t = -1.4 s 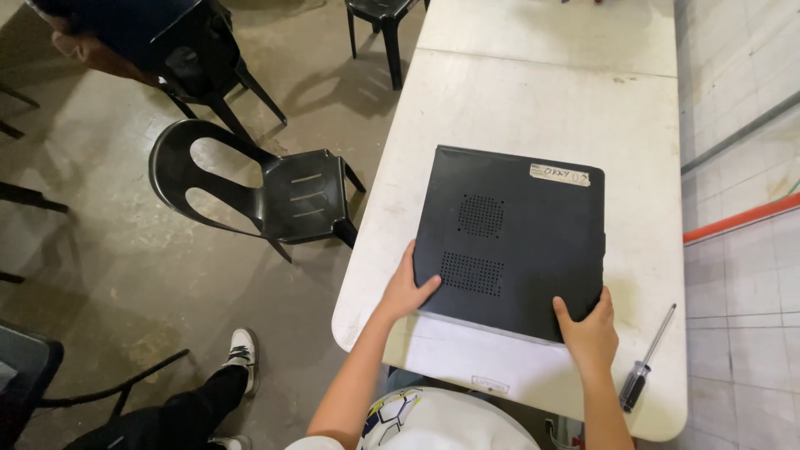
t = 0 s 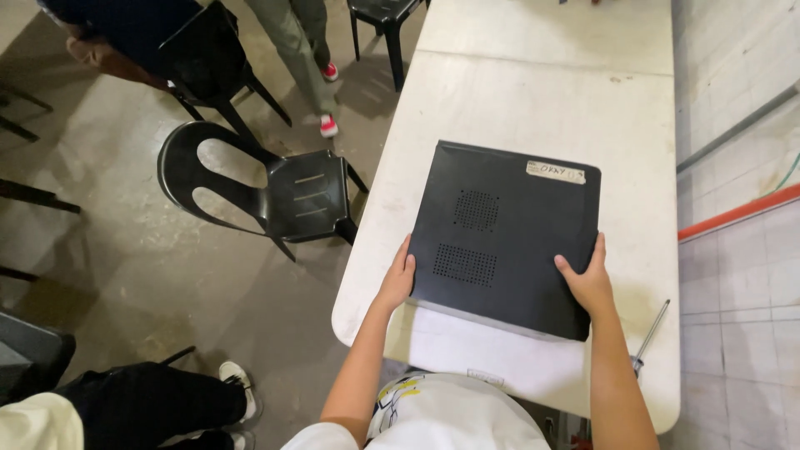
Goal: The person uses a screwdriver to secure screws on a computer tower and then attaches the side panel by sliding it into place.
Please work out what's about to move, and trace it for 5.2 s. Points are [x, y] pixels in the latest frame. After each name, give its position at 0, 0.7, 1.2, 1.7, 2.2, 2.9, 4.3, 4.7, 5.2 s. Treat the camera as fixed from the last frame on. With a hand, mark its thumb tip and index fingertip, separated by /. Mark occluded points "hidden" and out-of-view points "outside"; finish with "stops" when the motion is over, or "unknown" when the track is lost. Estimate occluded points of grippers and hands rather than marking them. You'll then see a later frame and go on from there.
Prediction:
left hand: [411, 252]/[410, 232] [409, 250]/[411, 234] [410, 250]/[411, 233] [410, 251]/[411, 234] [411, 249]/[412, 232] [412, 248]/[413, 231] [426, 222]/[417, 205] [426, 226]/[417, 226] [426, 228]/[415, 230]
right hand: [558, 254]/[604, 231] [559, 249]/[594, 245] stops

